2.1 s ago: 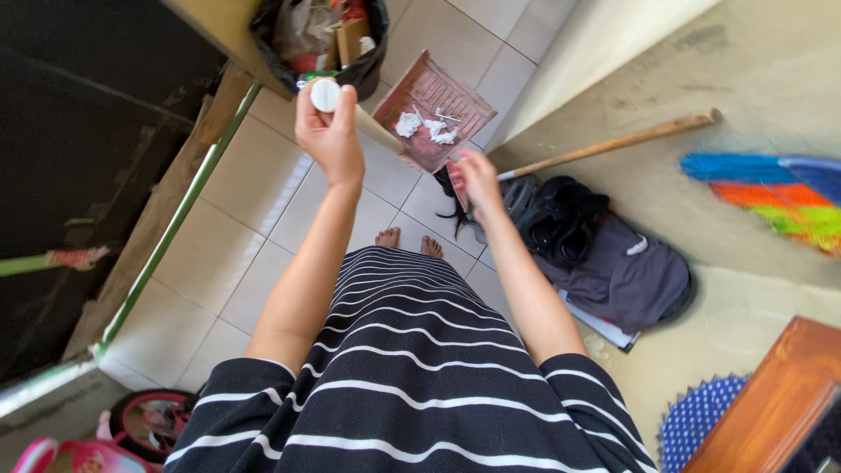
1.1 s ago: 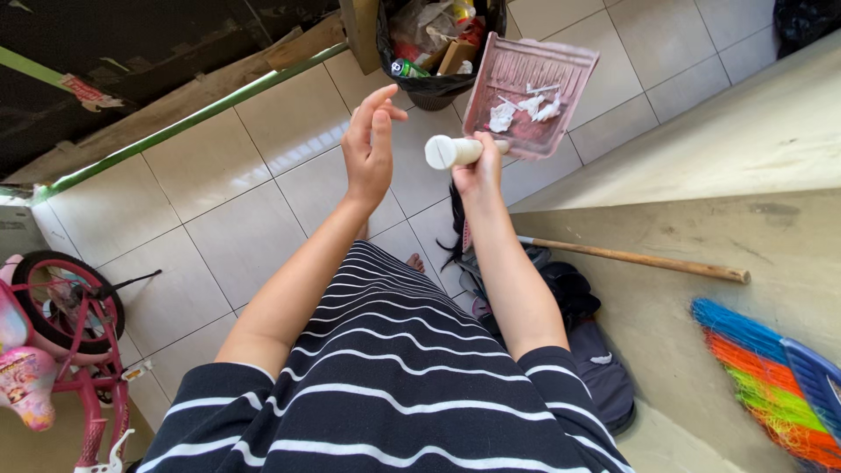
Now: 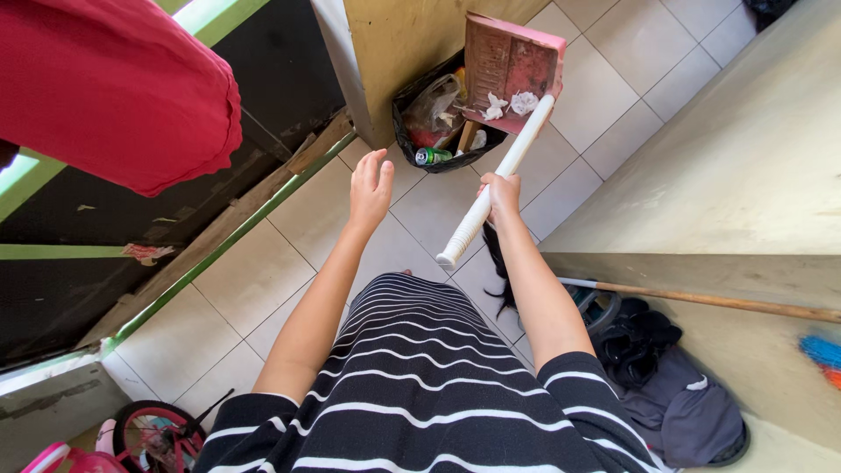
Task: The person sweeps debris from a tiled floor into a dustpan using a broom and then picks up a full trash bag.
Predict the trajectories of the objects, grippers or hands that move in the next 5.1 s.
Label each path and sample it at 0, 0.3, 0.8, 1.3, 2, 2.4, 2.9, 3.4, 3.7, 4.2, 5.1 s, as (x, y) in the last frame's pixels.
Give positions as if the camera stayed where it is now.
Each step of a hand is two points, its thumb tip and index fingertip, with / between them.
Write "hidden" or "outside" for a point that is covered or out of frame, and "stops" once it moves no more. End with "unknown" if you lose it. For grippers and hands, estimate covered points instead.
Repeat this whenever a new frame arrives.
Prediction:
pink dustpan with long white handle: (513, 79) (508, 79) (520, 68) (514, 73) (510, 75) (517, 88) (503, 80) (492, 84) (501, 88) (500, 85) (546, 109)
left hand: (389, 164)/(384, 151) (394, 162)/(389, 150) (404, 169)/(398, 156) (411, 173)/(404, 158) (413, 173)/(405, 159) (413, 174)/(404, 159) (415, 177)/(405, 161) (414, 179)/(405, 163) (412, 180)/(403, 164) (412, 178)/(404, 161) (445, 163)/(441, 143)
right hand: (485, 177)/(491, 179) (483, 182)/(493, 179) (496, 185)/(512, 175) (498, 191)/(515, 179) (501, 197)/(518, 180) (507, 203)/(521, 189) (501, 207)/(517, 189) (499, 208)/(514, 190) (499, 209)/(515, 191) (496, 209)/(514, 190) (575, 190)/(561, 189)

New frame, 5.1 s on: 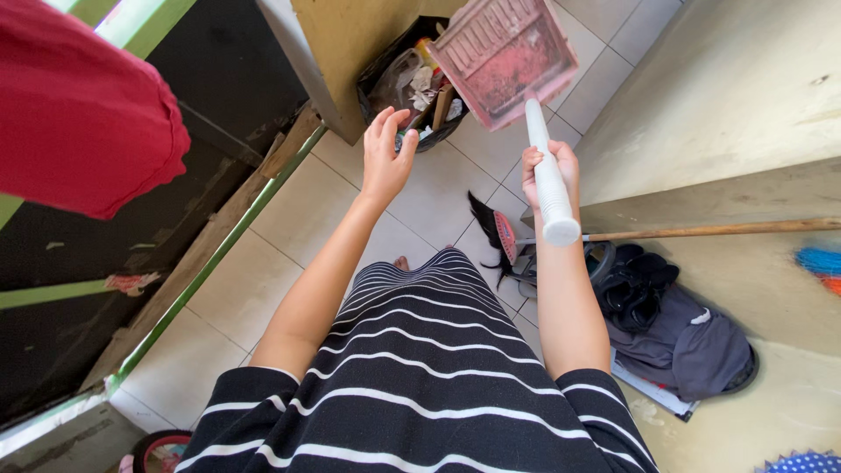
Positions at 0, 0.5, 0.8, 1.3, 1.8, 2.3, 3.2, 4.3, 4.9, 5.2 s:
pink dustpan with long white handle: (507, 63) (551, 114) (538, 114) (531, 98) (521, 82) (502, 75) (462, 47) (457, 53) stops
left hand: (412, 134)/(405, 115) (527, 122)/(530, 88) (609, 87)/(606, 42) (618, 44)/(620, 20) (580, 13)/outside outside (449, 2)/outside (432, 31)/(423, 28) (347, 127)/(356, 135) (350, 125)/(370, 131)
right hand: (550, 142)/(535, 144) (593, 125)/(586, 125) (582, 101)/(568, 96) (574, 89)/(571, 87) (550, 41)/(557, 31) outside outside outside (481, 74)/(467, 87) (474, 87)/(465, 94)

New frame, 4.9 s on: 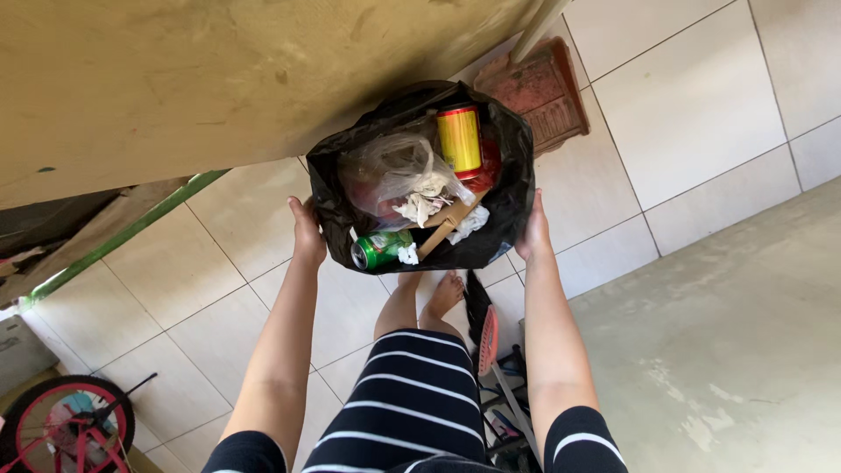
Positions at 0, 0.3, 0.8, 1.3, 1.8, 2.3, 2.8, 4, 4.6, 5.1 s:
trash bin lined with a full black bag: (420, 179) (424, 178) (420, 181) (482, 227) (607, 188) (581, 121) (582, 123) (590, 117) stops
left hand: (291, 200)/(316, 194) (305, 185)/(345, 186) (309, 163)/(352, 162) (357, 184)/(396, 203) (474, 100)/(508, 140) (471, 28)/(497, 61) (450, 45)/(473, 78) outside (535, 76)/(575, 18) (516, 211)/(528, 144)
right hand: (540, 189)/(513, 186) (527, 187)/(510, 183) (522, 185)/(511, 179) (570, 241)/(555, 232) (680, 216)/(661, 202) (659, 157)/(644, 144) (662, 170)/(646, 156) (673, 173)/(710, 148) (643, 181)/(682, 153) (615, 245)/(661, 209)

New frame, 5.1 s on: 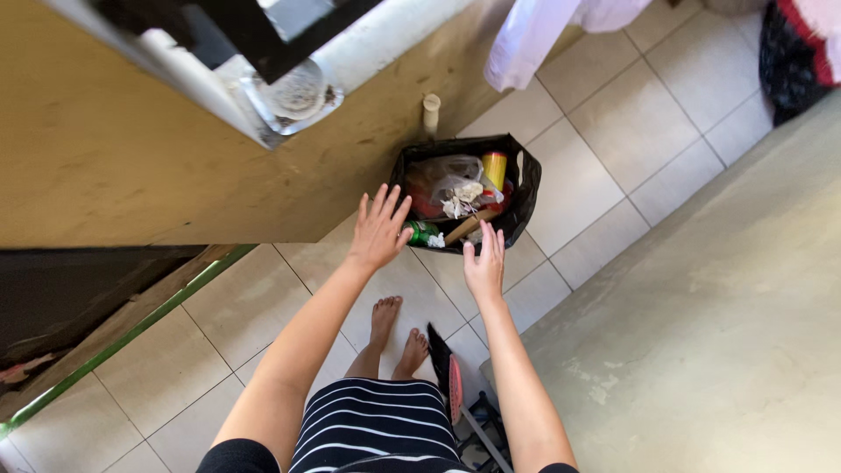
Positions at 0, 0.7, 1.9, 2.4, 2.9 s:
left hand: (410, 231)/(407, 197) (337, 317)/(317, 281) outside/(112, 436) outside/(232, 440) outside/(304, 441)
right hand: (468, 245)/(483, 222) (396, 289)/(407, 256) (193, 464)/(199, 423) outside/(334, 442) outside/(418, 437)

